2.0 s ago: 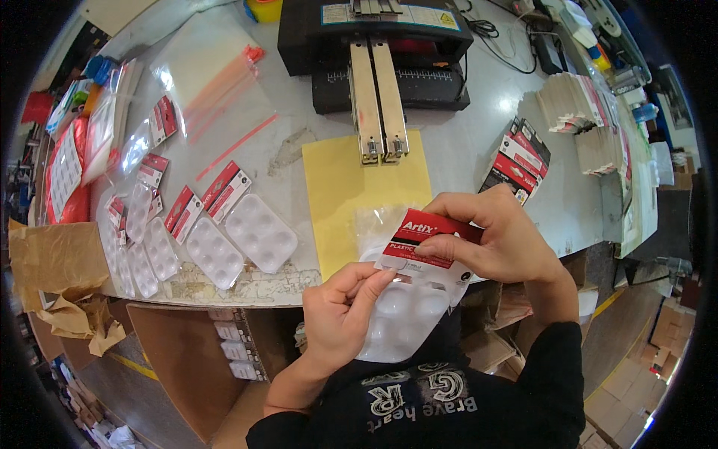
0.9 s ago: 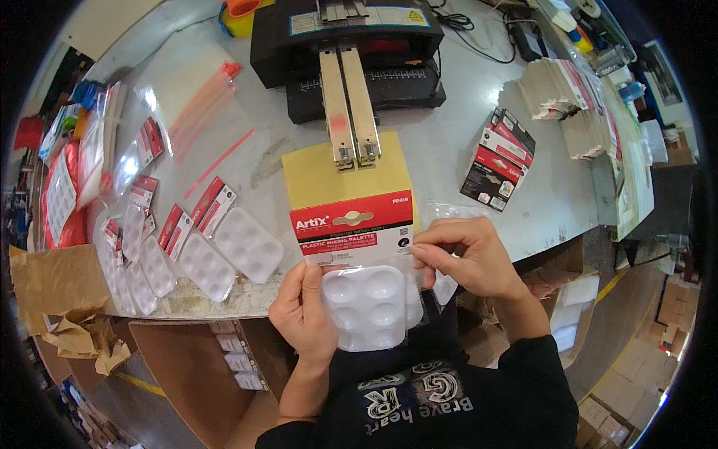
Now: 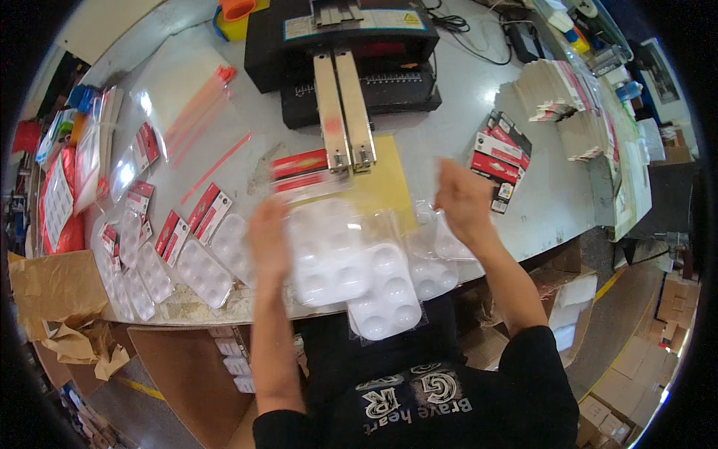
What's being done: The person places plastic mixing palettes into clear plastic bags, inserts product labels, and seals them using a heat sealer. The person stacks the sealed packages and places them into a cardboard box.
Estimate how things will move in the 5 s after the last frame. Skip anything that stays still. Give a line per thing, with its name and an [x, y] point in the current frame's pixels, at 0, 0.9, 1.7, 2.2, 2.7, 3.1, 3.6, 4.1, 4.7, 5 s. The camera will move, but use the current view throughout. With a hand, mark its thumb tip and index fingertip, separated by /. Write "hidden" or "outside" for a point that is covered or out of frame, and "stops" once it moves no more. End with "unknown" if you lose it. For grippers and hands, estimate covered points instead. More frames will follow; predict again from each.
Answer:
bagged white mixing palette: [328, 253] [231, 272] stops
red Artix header card: [307, 176] [208, 216] stops
bagged white mixing palette: [385, 294] [364, 310] [369, 313] [371, 318] [365, 320] [399, 362] [415, 355] [394, 361] [399, 372] [373, 346]
red Artix header card: hidden hidden [514, 176] [506, 164] [506, 172] [402, 308] [405, 296] [428, 297] [408, 294] [360, 257]
left hand: [273, 203]/[281, 211] [328, 284]/[318, 285] [342, 288]/[333, 288] [346, 289]/[335, 287] [348, 290]/[354, 279] [396, 330]/[403, 320] [427, 338]/[430, 325] [376, 323]/[389, 308] [371, 323]/[374, 318] [317, 297]/[329, 295]
right hand: [436, 173]/[436, 179] [479, 209]/[493, 149] [506, 191]/[510, 167] [489, 157]/[527, 130] [507, 175]/[517, 144] [441, 272]/[413, 278] [410, 303]/[404, 275] [431, 300]/[433, 266] [407, 277]/[423, 267] [421, 283]/[416, 291]

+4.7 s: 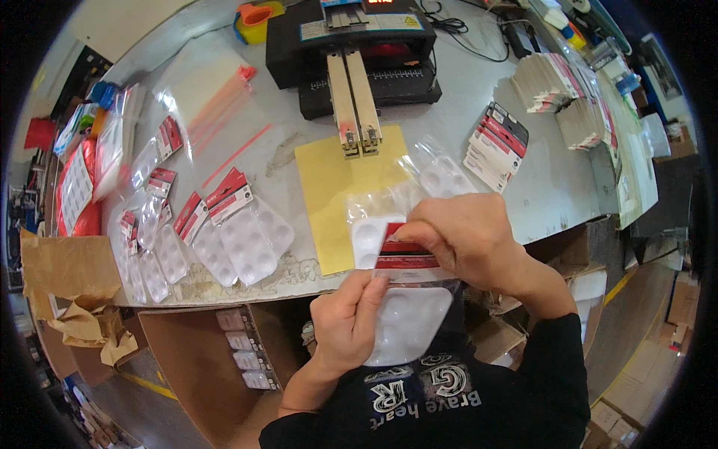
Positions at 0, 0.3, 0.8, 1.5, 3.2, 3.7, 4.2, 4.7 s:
bagged white mixing palette: [404, 323] [380, 306] [378, 317] [365, 217] [237, 222] stops
red Artix header card: [413, 254] [369, 224] [368, 234] [348, 151] [221, 179] stops
bagged white mixing palette: hidden hidden hidden [388, 272] [389, 279] [385, 291] [378, 293] [368, 280]
red Artix header card: hidden hidden hidden hidden [499, 127] [500, 128] [367, 206] [356, 190]
left hand: [378, 279]/[381, 277] [328, 255]/[340, 257] [324, 260]/[337, 269] [324, 171]/[331, 190] [352, 240]/[362, 250] [362, 241]/[373, 233] [360, 250]/[368, 247] [321, 238]/[334, 243]
right hand: [408, 224]/[423, 217] [424, 242]/[421, 253] [423, 259]/[422, 271] [390, 160]/[385, 170] [488, 162]/[507, 115] [488, 147]/[504, 122] [387, 237]/[392, 215] [416, 221]/[412, 226]

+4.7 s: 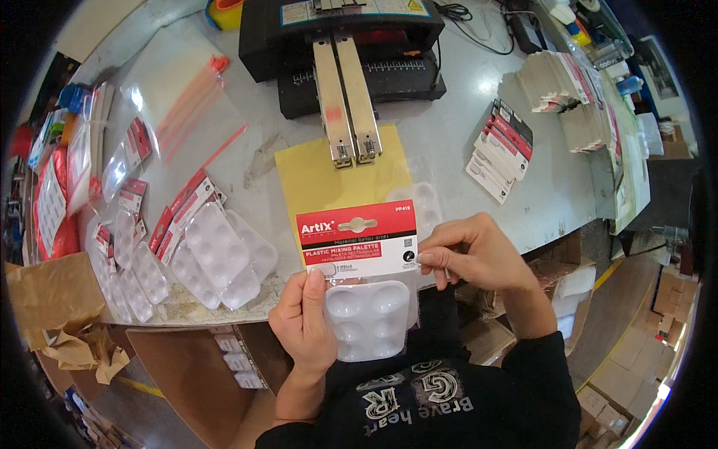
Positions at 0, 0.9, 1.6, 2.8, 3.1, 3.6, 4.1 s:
bagged white mixing palette: [368, 320] [361, 256] [219, 264] [180, 288] stops
red Artix header card: [358, 240] [345, 174] [187, 203] [160, 241] stops
bagged white mixing palette: hidden [388, 304] [388, 304] [381, 298] [390, 298] [385, 319] [364, 304]
red Artix header card: hidden hidden [505, 126] [502, 139] [513, 169] [396, 256] [356, 224]
left hand: [313, 274]/[327, 274] [309, 194]/[324, 208] [173, 228]/[181, 231] [342, 264]/[355, 256] [367, 270]/[377, 253] [359, 273]/[363, 269] [312, 255]/[324, 253]
right hand: [420, 251]/[415, 254] [392, 185]/[391, 194] [515, 130]/[518, 121] [485, 166]/[505, 124] [480, 194]/[494, 150] [389, 261]/[411, 241] [414, 239]/[406, 246]

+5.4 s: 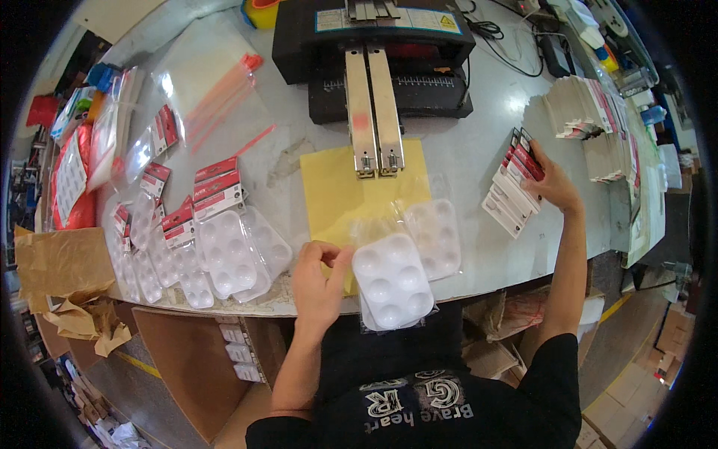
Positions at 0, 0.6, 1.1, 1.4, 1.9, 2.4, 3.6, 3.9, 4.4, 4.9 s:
bagged white mixing palette: [393, 281] [388, 301] [402, 314] [394, 324] [396, 323] [372, 303] [313, 252] [224, 252] stops
red Artix header card: [525, 161] [522, 160] [436, 238] [414, 263] [413, 266] [373, 234] [303, 177] [207, 197] stops
bagged white mixing palette: hidden hidden hidden hidden hidden hidden [390, 286] [390, 286] [393, 296] [394, 321]
red Artix header card: hidden hidden hidden hidden hidden hidden hidden [524, 160] [524, 163] [419, 257]
left hand: [342, 257]/[331, 257] [344, 265]/[346, 263] [386, 281]/[396, 271] [374, 283]/[379, 279] [379, 281]/[382, 280] [329, 258]/[342, 255] [262, 198]/[268, 199] [301, 242]/[286, 239] [362, 256]/[357, 259] [375, 285]/[379, 279]
right hand: [511, 188]/[532, 139] [508, 184]/[531, 141] [426, 264]/[461, 224] [405, 265]/[423, 247] [405, 266]/[429, 248] [427, 263]/[418, 265] [492, 163]/[487, 171] [513, 184]/[533, 145] [511, 184]/[531, 145] [405, 264]/[425, 240]

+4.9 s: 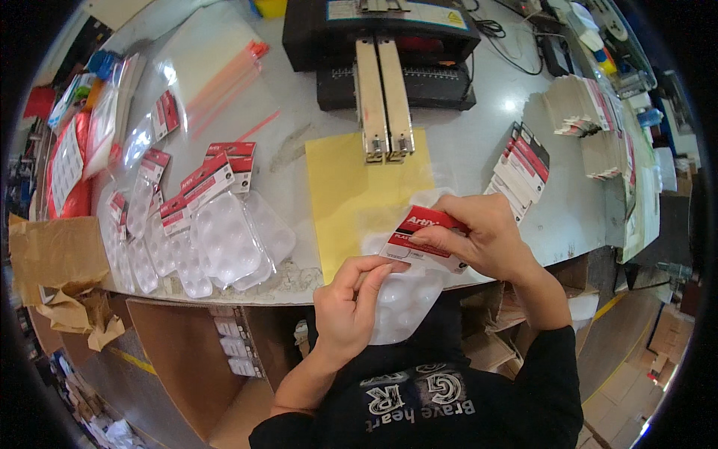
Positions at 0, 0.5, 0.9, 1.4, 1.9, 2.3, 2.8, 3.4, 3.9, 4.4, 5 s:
bagged white mixing palette: [402, 305] [403, 300] [386, 285] [383, 244] [380, 222] [260, 228] [319, 207] stops
red Artix header card: [429, 239] [420, 232] [386, 209] [378, 171] [373, 142] [223, 169] [308, 146] stops
bagged white mixing palette: hidden hidden hidden hidden [404, 273] [404, 273] [402, 278] [408, 309] [389, 292] [382, 257] [280, 236]
red Artix header card: hidden hidden hidden hidden hidden [521, 149] [526, 155] [427, 250] [384, 217] [375, 183] [269, 166]
left hand: [383, 268]/[387, 263] [366, 258]/[370, 253] [337, 246]/[346, 242] [339, 189]/[347, 204] [332, 173]/[340, 187] [246, 208]/[230, 204] [378, 242]/[376, 252] [394, 268]/[397, 266] [347, 244]/[357, 245] [339, 199]/[347, 214] [251, 197]/[250, 197]
right hand: [415, 246]/[433, 223] [431, 226]/[438, 215] [435, 240]/[430, 244] [418, 185]/[416, 194] [416, 164]/[411, 174] [509, 161]/[526, 134] [507, 162]/[526, 140] [409, 258]/[442, 239] [431, 241]/[430, 245] [418, 199]/[416, 210] [504, 155]/[515, 138]

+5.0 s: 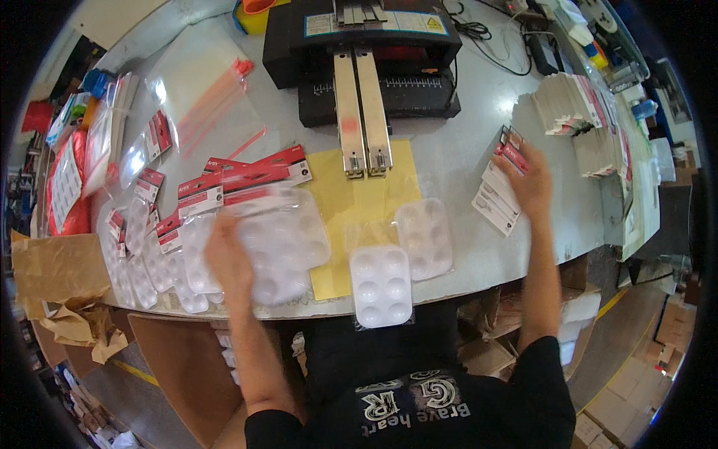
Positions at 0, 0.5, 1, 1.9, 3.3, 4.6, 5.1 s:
bagged white mixing palette: [269, 253] [261, 238] stops
bagged white mixing palette: [380, 286] [383, 288] [390, 315] [367, 300] [365, 236] [240, 241] [240, 241]
red Artix header card: [513, 152] [518, 162] [405, 251] [365, 226] [352, 163] [208, 188] [208, 188]
bagged white mixing palette: hidden hidden hidden hidden [380, 297] [384, 301] [391, 313]
red Artix header card: hidden hidden hidden hidden [516, 151] [515, 155] [404, 255]
left hand: [240, 215]/[240, 215] [360, 250]/[351, 253] [371, 274]/[378, 271] [326, 250]/[337, 255] [321, 182]/[330, 192] [366, 264]/[372, 257] [375, 277]/[384, 271]
right hand: [492, 161]/[503, 142] [504, 184]/[524, 149] [399, 257]/[420, 239] [415, 248]/[412, 255] [397, 180]/[395, 190] [502, 174]/[518, 138] [397, 260]/[418, 239]

